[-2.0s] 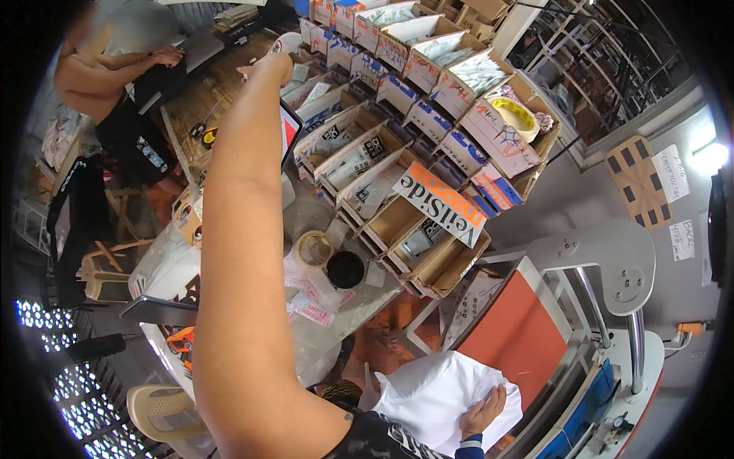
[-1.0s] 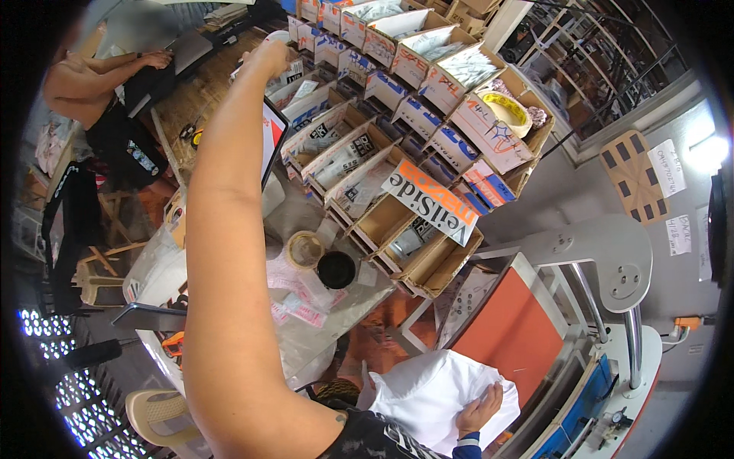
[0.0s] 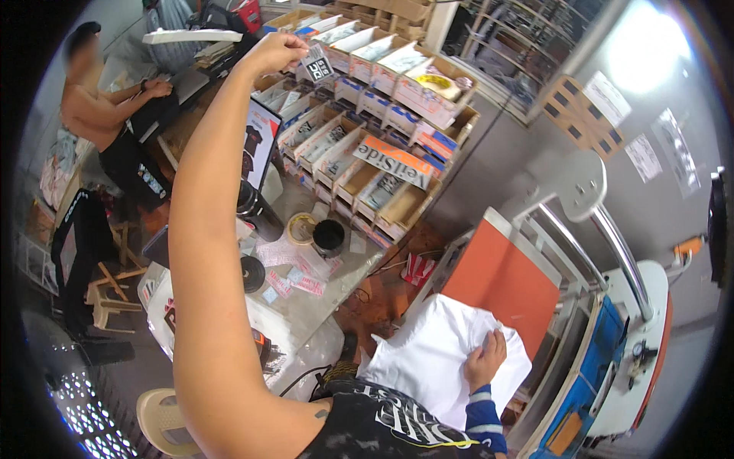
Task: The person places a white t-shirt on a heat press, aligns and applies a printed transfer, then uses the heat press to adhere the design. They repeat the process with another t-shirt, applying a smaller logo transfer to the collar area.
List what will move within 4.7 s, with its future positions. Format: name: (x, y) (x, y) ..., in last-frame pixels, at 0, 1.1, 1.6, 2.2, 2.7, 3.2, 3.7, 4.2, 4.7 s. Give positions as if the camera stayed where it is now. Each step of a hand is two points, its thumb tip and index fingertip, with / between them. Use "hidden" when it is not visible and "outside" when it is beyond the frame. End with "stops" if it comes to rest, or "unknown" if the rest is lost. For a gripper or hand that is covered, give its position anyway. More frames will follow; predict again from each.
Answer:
small black logo label transfer: (318, 65) (519, 404) (482, 343) (485, 335) stops
heat press head with blue platen: (608, 367) (608, 367) (608, 367) (608, 367) (608, 367) (608, 367) (608, 367) (598, 378) (568, 368)
left hand: (308, 55)/(309, 54) (510, 393)/(520, 398) (460, 345)/(467, 340) (465, 345)/(465, 338) (463, 346)/(474, 340) (466, 345)/(476, 340) (381, 293)/(378, 288) (318, 370)/(320, 367) (327, 381)/(328, 377)
right hand: (478, 351)/(490, 335) (520, 402)/(530, 404) (491, 344)/(488, 345) (489, 358)/(493, 354) (482, 357)/(487, 345) (484, 356)/(486, 347) (600, 431)/(599, 433) (591, 420)/(588, 428) (551, 418)/(577, 422)

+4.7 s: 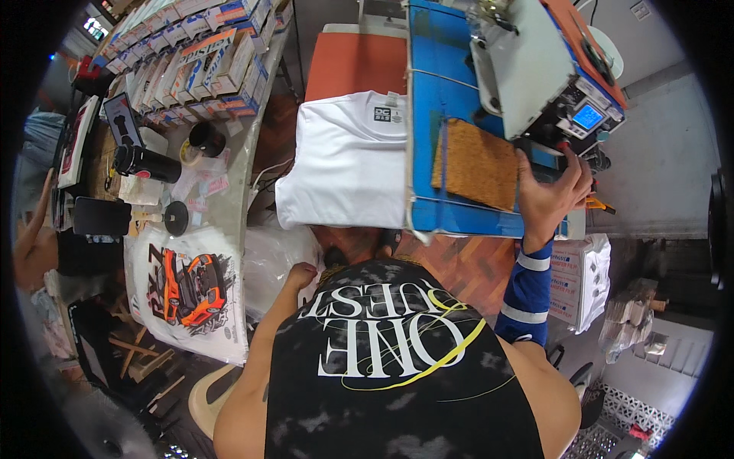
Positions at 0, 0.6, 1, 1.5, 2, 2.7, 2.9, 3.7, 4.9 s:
heat press head with blue platen: (505, 98) (402, 83) (393, 97) (412, 96) (402, 90) (411, 80) (411, 81) (415, 66) (427, 50)
left hand: (314, 277)/(315, 273) (305, 296)/(305, 287) (308, 302)/(307, 295) (301, 278)/(295, 272) (324, 293)/(316, 296) (331, 290)/(327, 291) (326, 289)/(324, 288) (315, 274)/(311, 274) (313, 246)/(313, 246)
right hand: (522, 154)/(565, 146) (412, 126)/(486, 73) (416, 128)/(472, 88) (439, 121)/(454, 113) (417, 132)/(428, 109) (408, 142)/(416, 114) (405, 148)/(415, 119) (387, 143)/(413, 141) (389, 134)/(417, 147)

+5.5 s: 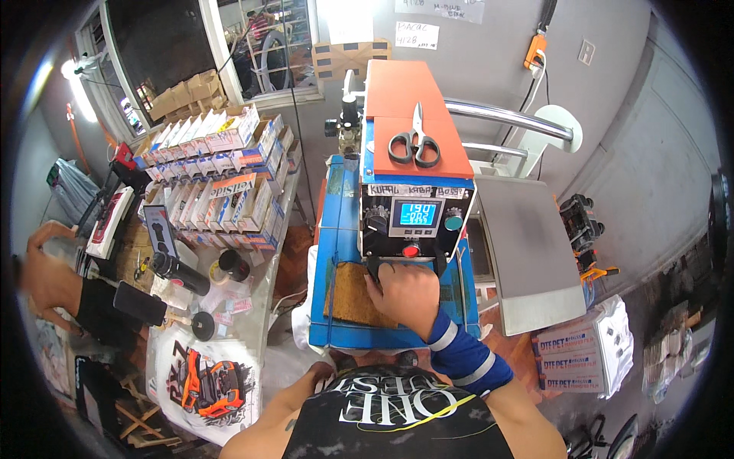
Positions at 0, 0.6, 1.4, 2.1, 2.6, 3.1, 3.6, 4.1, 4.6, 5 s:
white t-shirt: (303, 316) (303, 316) (303, 316) (303, 316) (303, 316) (303, 316) (303, 316) (303, 316) (378, 286) (381, 246)
small black logo label transfer: hidden hidden hidden hidden hidden (379, 253) (379, 253) (379, 253) (384, 262) (386, 190)
heat press head with blue platen: (401, 201) (404, 196) (402, 197) (402, 201) (434, 209) (514, 211) (544, 218) (556, 210) stops
small red pad: hidden hidden hidden hidden hidden hidden (503, 249) (555, 274) stops
left hand: (325, 376)/(325, 375) (325, 375)/(326, 374) (319, 373)/(320, 371) (280, 305)/(284, 306) (329, 240)/(329, 235) (374, 243)/(370, 242) (492, 228)/(493, 227) (327, 237)/(327, 231) (308, 260)/(300, 256) (283, 190)/(274, 197)
right hand: (368, 277)/(389, 281) (370, 277)/(389, 282) (369, 277)/(388, 282) (363, 278)/(384, 283) (429, 277)/(447, 285) (537, 263)/(545, 262) (566, 257)/(574, 262) (459, 246)/(463, 240) (482, 258)/(485, 258) (497, 187)/(499, 187)

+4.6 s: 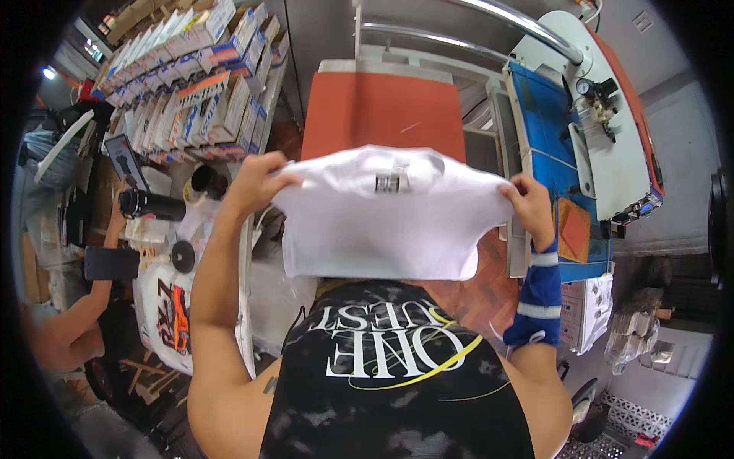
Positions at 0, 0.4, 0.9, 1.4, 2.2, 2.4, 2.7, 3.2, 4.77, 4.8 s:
white t-shirt: (384, 215) (396, 169) (382, 168) (384, 157) (380, 164) (379, 168) (378, 164) (378, 162) (380, 173) (381, 174)
small black logo label transfer: (392, 182) (405, 93) (387, 82) (388, 68) (384, 73) (384, 74) (391, 72) stops
left hand: (295, 178)/(285, 172) (262, 89)/(250, 100) (305, 70)/(302, 75) (381, 87)/(383, 78) (300, 75)/(301, 78) (296, 93)/(298, 100) (300, 83)/(300, 96) (302, 84)/(301, 96) (298, 208)/(296, 209) (295, 214)/(294, 216)
right hand: (505, 192)/(508, 192) (541, 120)/(541, 118) (469, 94)/(473, 97) (394, 92)/(399, 82) (458, 96)/(447, 102) (462, 102)/(458, 109) (472, 101)/(467, 107) (470, 106)/(461, 112) (470, 221)/(469, 226) (471, 225)/(468, 231)

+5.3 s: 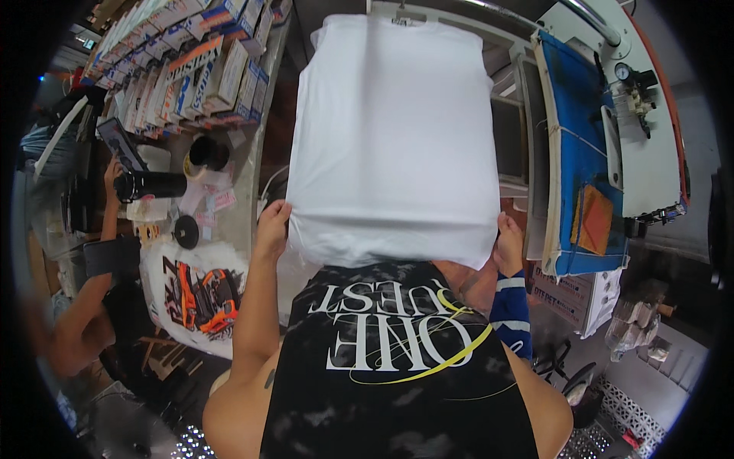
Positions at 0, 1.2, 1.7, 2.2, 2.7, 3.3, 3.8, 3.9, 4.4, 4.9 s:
small black logo label transfer: (401, 22) hidden hidden (402, 21) (400, 31) (405, 42) stops
left hand: (289, 202)/(294, 207) (286, 202)/(293, 201) (279, 202)/(288, 206) (300, 211)/(309, 208) (292, 97)/(316, 101) (313, 42)/(318, 53) (313, 48)/(317, 54) (311, 46)/(312, 54) (309, 49)/(310, 54) (310, 38)/(309, 42)
right hand: (501, 212)/(492, 217) (501, 216)/(492, 217) (497, 216)/(484, 219) (489, 220)/(471, 212) (500, 111)/(479, 116) (486, 70)/(475, 75) (488, 69)/(480, 78) (490, 69)/(480, 78) stops

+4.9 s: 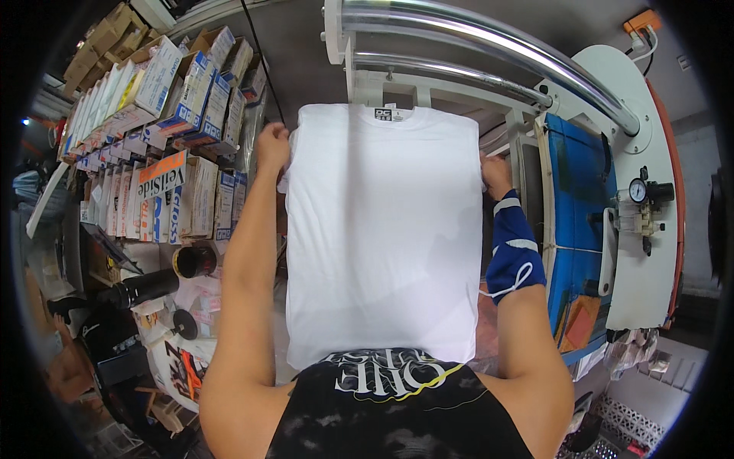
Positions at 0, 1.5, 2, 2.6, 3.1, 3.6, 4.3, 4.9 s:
white t-shirt: (384, 229) (376, 266) stops
small black logo label transfer: (388, 115) (385, 121) (384, 130) stops
orange and black VeilSide transfer: (163, 176) (163, 176) (163, 176) (183, 138) (242, 256) (282, 438) outside (271, 458)
black-handled scissors: hidden hidden hidden (678, 254) (689, 268) (407, 393) (360, 424) (360, 415)
left hand: (287, 128)/(287, 131) (283, 301)/(289, 304) (228, 260)/(229, 259) (181, 147)/(172, 133) (235, 239)/(241, 225) (266, 425)/(261, 409) (258, 448)/(254, 443) (262, 458)/(258, 423)
right hand: (481, 149)/(480, 159) (482, 315)/(471, 316) (500, 319)/(503, 318) (680, 261)/(674, 258) (686, 262)/(694, 249) (389, 424)/(381, 382) (360, 448)/(346, 422) (358, 440)/(351, 415)

